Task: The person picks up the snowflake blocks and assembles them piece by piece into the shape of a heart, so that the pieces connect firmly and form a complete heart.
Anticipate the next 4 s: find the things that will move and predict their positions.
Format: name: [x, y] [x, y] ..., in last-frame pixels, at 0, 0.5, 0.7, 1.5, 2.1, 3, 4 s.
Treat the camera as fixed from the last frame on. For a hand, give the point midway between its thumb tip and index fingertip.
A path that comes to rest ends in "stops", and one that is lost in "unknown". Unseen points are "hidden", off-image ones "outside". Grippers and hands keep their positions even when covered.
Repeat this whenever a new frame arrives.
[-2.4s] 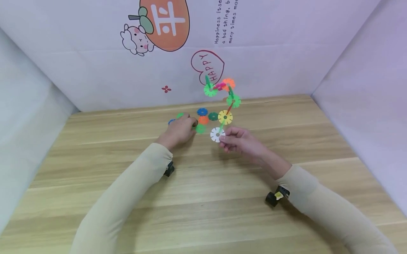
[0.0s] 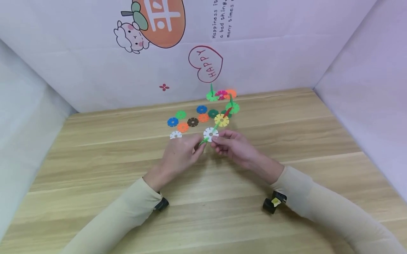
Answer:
multicolored snowflake block chain: [230, 108] [234, 108] [235, 108] [227, 108] [221, 114] [219, 123] [218, 150]
light green snowflake block: [204, 141] [210, 141] [211, 141] [215, 153] [238, 160] [253, 162] hidden
left hand: [207, 146] [208, 148] [209, 148] [203, 144] [178, 126] [183, 132] [182, 124]
right hand: [217, 139] [218, 144] [218, 145] [225, 149] [241, 151] [253, 153] [260, 141]

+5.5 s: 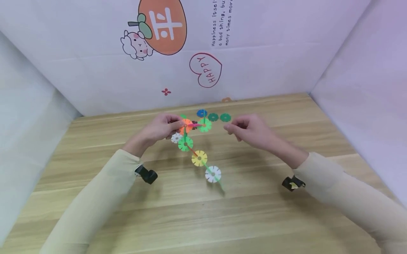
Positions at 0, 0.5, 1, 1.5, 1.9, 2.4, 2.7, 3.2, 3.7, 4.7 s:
multicolored snowflake block chain: [188, 144] [178, 147] [183, 123] [182, 105] [178, 110] [171, 109] [170, 110] [174, 111] [171, 111] [174, 110]
light green snowflake block: [220, 186] [179, 202] [158, 166] [150, 141] [151, 148] [138, 140] [136, 141] [141, 143] [140, 144] [144, 144]
left hand: [188, 126] [190, 132] [193, 115] [200, 123] [200, 123] [190, 122] [190, 123] [194, 126] [191, 126] [194, 124]
right hand: [231, 132] [213, 152] [206, 138] [206, 125] [203, 131] [221, 123] [233, 113] [229, 115] [229, 115] [223, 117]

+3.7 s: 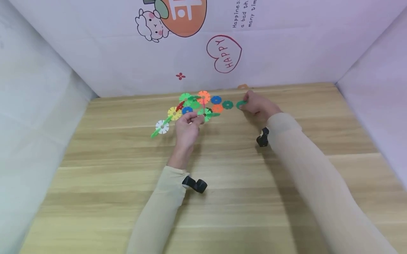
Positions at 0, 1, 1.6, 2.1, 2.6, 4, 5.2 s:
dark green snowflake block: [241, 105] [236, 104] [230, 111] [228, 115] [228, 115] [224, 110] [222, 110]
right hand: [246, 105] [240, 107] [233, 114] [231, 117] [232, 117] [233, 114] [236, 109]

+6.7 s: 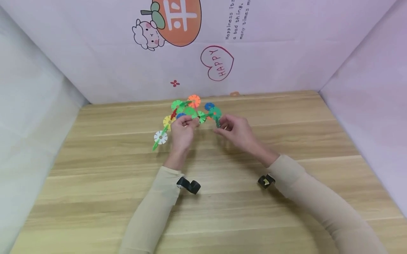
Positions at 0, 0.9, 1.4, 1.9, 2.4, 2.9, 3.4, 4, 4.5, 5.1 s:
multicolored snowflake block chain: [179, 107] [186, 109] [187, 108] [185, 109] [174, 109] stops
light green snowflake block: [156, 145] [156, 142] [155, 140] [153, 141] [143, 143] [140, 145] [145, 147] [149, 149] [152, 150] [152, 150]
dark green snowflake block: [215, 114] [220, 121] [221, 123] [219, 122] [209, 122] [205, 123] [208, 122] [207, 115] stops
dark green snowflake block: [218, 122] [221, 130] [220, 132] [219, 132] [209, 132] [206, 132] [209, 131] [210, 123] [212, 121] [213, 122]
orange snowflake block: [209, 116] [209, 116] [209, 116] [209, 116] [209, 116] [209, 116] [215, 115] [217, 118] [218, 134] [218, 133]
left hand: [202, 118] [206, 123] [206, 123] [204, 124] [194, 123] [190, 125] [193, 124] [193, 120] [195, 118] [197, 120]
right hand: [221, 129] [223, 128] [223, 131] [220, 129] [216, 124] [217, 114] [220, 118] [218, 123] [222, 138] [222, 137]

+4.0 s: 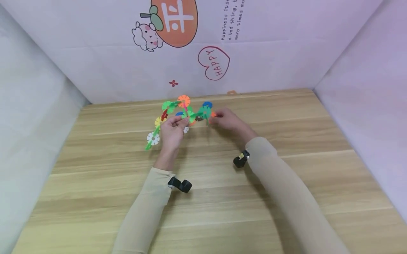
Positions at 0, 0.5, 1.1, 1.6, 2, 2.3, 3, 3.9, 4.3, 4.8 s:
multicolored snowflake block chain: [170, 108] [170, 107] [172, 109] [173, 110] [177, 111] [178, 111] [178, 112] [180, 112] [180, 111] [176, 109]
dark green snowflake block: [205, 113] [206, 110] [207, 113] [208, 115] [209, 120] [212, 120] [212, 120] [212, 120] [212, 119] [208, 120]
dark green snowflake block: [207, 121] [210, 119] [211, 120] [210, 121] [211, 126] [212, 128] [213, 127] [213, 128] [213, 128] [209, 127]
orange snowflake block: [213, 115] [214, 129] [214, 129] [213, 131] [213, 136] [214, 138] [215, 137] [214, 137] [213, 137] [208, 136]
left hand: [191, 118] [193, 116] [194, 118] [194, 119] [196, 122] [197, 123] [197, 122] [199, 123] [198, 123] [194, 121]
right hand: [216, 121] [219, 135] [219, 134] [215, 131] [213, 130] [215, 133] [216, 134] [216, 135] [216, 136] [220, 121]

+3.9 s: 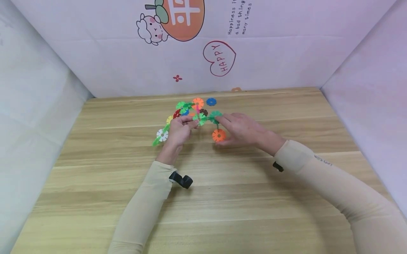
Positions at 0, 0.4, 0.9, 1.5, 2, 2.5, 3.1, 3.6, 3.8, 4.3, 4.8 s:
multicolored snowflake block chain: [184, 108] [184, 107] [179, 105] [187, 106] [204, 99] stops
light green snowflake block: [156, 142] [155, 140] [148, 137] [153, 135] [167, 112] [168, 111] [170, 114] [175, 109] [175, 109] [174, 109] [171, 110]
dark green snowflake block: [216, 117] [216, 117] [212, 117] [218, 119] [228, 117] [228, 119] [227, 119] stops
dark green snowflake block: [218, 126] [217, 125] [213, 125] [218, 126] [226, 124] [225, 125] [224, 125] [224, 124] [223, 123] [221, 123] [220, 124]
white snowflake block: [189, 126] [189, 126] [189, 126] [189, 126] [189, 126] [191, 131] [193, 134] [209, 137] [212, 139] stops
left hand: [202, 120] [202, 120] [198, 118] [203, 122] [196, 136] [194, 136] [196, 136] [211, 143] [213, 143] stops
right hand: [220, 133] [221, 133] [225, 118] [224, 125] [233, 123] [232, 124] [231, 124] [230, 123] [231, 124] [227, 124] [227, 125]

